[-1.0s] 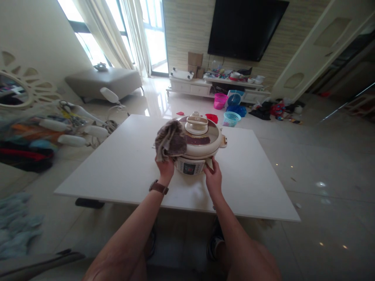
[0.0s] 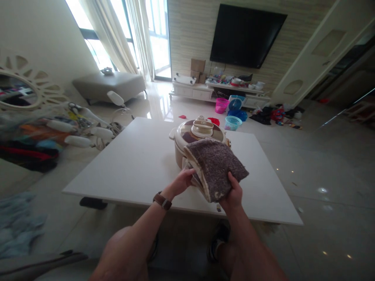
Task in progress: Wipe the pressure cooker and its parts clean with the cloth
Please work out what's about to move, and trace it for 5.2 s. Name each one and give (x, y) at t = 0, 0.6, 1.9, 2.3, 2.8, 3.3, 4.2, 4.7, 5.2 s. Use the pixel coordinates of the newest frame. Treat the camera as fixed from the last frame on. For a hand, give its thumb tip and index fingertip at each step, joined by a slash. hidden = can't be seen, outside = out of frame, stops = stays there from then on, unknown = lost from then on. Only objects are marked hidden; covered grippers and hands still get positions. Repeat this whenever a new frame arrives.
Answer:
brown patterned cloth: (215, 166) (216, 143) (215, 148) (220, 163) (212, 170) (198, 176) hidden hidden (203, 178)
left hand: (196, 168)/(197, 169) (184, 166)/(185, 164) (179, 164)/(181, 162) (179, 165)/(181, 163) (181, 161)/(181, 160) stops
right hand: (228, 171)/(219, 165) (201, 157)/(204, 141) (202, 161)/(206, 147) (208, 169)/(211, 163) (208, 170)/(207, 169) (190, 179)/(191, 175) unknown

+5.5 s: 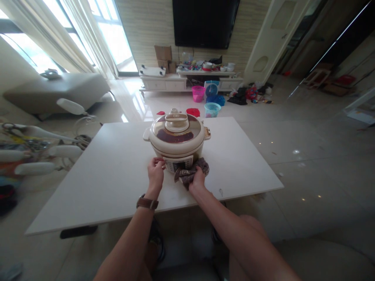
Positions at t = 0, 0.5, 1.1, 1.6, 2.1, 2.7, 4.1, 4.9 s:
brown patterned cloth: (193, 166) (196, 151) (192, 133) (203, 130) (214, 143) (220, 149) (203, 177) (213, 155)
cream pressure cooker: (176, 141) (176, 141) (176, 141) (176, 141) (178, 142) (177, 143) (172, 149) (176, 145)
left hand: (163, 162)/(163, 161) (162, 162)/(163, 162) (163, 163)/(163, 163) (164, 163)/(163, 163) (190, 176)/(170, 161) (188, 173)/(164, 161) (144, 164)/(145, 159) (154, 162)/(150, 157)

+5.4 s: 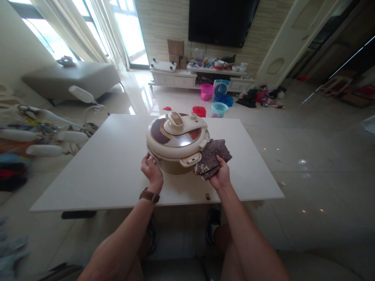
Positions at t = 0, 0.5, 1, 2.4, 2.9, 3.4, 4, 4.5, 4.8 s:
brown patterned cloth: (212, 158) (203, 164) (201, 167) (178, 173) (117, 142) (172, 131) (176, 136) (153, 132) (133, 139)
cream pressure cooker: (177, 143) (177, 140) (178, 138) (183, 135) stops
left hand: (150, 157)/(151, 151) (147, 148)/(150, 143) (152, 152)/(153, 146) (166, 169)/(173, 163) (129, 140)/(126, 135) (179, 145)/(177, 129) (175, 147)/(177, 134) (154, 142)/(152, 133) (143, 144)/(141, 139)
right hand: (214, 156)/(211, 150) (206, 161)/(203, 156) (205, 164)/(203, 160) (191, 173)/(192, 170) (200, 167)/(198, 167) (198, 165)/(196, 165) (197, 162)/(195, 163) stops

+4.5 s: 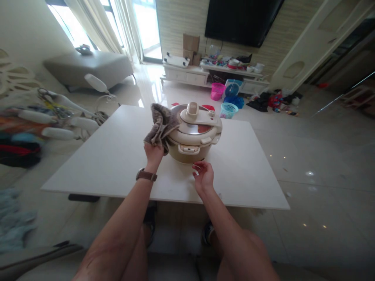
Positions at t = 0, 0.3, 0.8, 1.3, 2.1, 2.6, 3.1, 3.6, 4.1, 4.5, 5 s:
brown patterned cloth: (162, 126) (143, 132) (171, 127) (179, 128) (166, 143) (170, 157) (160, 151) (169, 148) (162, 146) (185, 140) (185, 131)
left hand: (163, 137)/(161, 128) (152, 137)/(150, 133) (172, 139)/(169, 131) (176, 140)/(175, 125) (174, 152)/(172, 144) (177, 160)/(176, 155) (168, 151)/(167, 149) (179, 156)/(175, 148) (171, 151)/(166, 146) (187, 151)/(185, 140) (184, 143)/(189, 133)
right hand: (203, 163)/(200, 164) (204, 162)/(202, 163) (202, 162)/(200, 163) (203, 163)/(201, 164) (212, 157)/(210, 159) stops

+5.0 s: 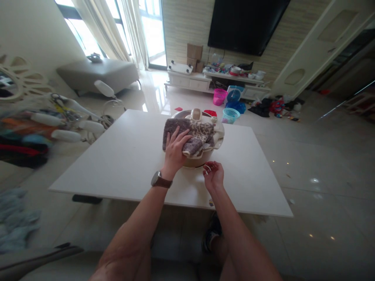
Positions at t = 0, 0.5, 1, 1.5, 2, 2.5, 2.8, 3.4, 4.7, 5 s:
brown patterned cloth: (188, 136) (164, 134) (168, 153) (166, 152) (158, 153) (171, 157) (201, 158) (206, 135) (206, 164) (210, 161)
left hand: (187, 147)/(193, 137) (168, 143)/(166, 136) (176, 157)/(174, 153) (173, 156)/(171, 152) (162, 153)/(163, 148) (162, 158)/(169, 153) (175, 161)/(181, 162) (176, 162)/(179, 160) (187, 151)/(186, 158) (188, 151)/(186, 156)
right hand: (213, 162)/(212, 163) (214, 162)/(213, 163) (210, 161)/(209, 163) (207, 162)/(206, 163) (206, 162)/(204, 163) (186, 169)/(179, 162) (213, 161)/(207, 155) (190, 147)/(192, 132) (196, 167)/(196, 167) (205, 161)/(205, 161)

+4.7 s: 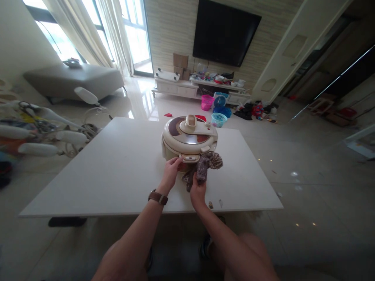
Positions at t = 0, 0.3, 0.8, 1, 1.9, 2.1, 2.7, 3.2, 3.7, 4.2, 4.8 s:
brown patterned cloth: (203, 167) (207, 164) (193, 175) (199, 172) (202, 169) (206, 165) (197, 172) (197, 173) (195, 174) (203, 167) (209, 162)
right hand: (195, 171)/(194, 171) (201, 164)/(201, 165) (193, 171)/(191, 171) (203, 166)/(201, 166) (199, 166)/(197, 165) (204, 162)/(203, 162) (198, 168)/(196, 167) (199, 168)/(198, 168) (199, 169)/(198, 168) (204, 165)/(203, 164) (206, 161)/(205, 160)

